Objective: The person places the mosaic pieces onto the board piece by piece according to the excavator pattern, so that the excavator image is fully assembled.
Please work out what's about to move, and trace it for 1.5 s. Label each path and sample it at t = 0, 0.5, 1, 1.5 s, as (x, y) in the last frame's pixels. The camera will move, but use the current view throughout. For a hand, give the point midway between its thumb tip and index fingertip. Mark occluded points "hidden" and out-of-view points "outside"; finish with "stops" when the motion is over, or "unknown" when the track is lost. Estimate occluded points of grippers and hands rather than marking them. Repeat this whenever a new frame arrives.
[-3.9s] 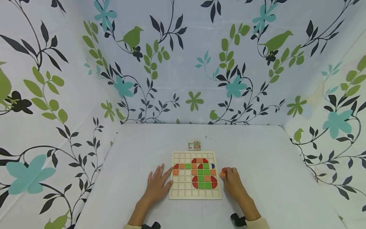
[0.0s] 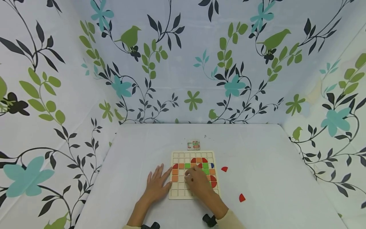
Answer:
red quarter-circle tile: (224, 169) (226, 168) (225, 169) (226, 176)

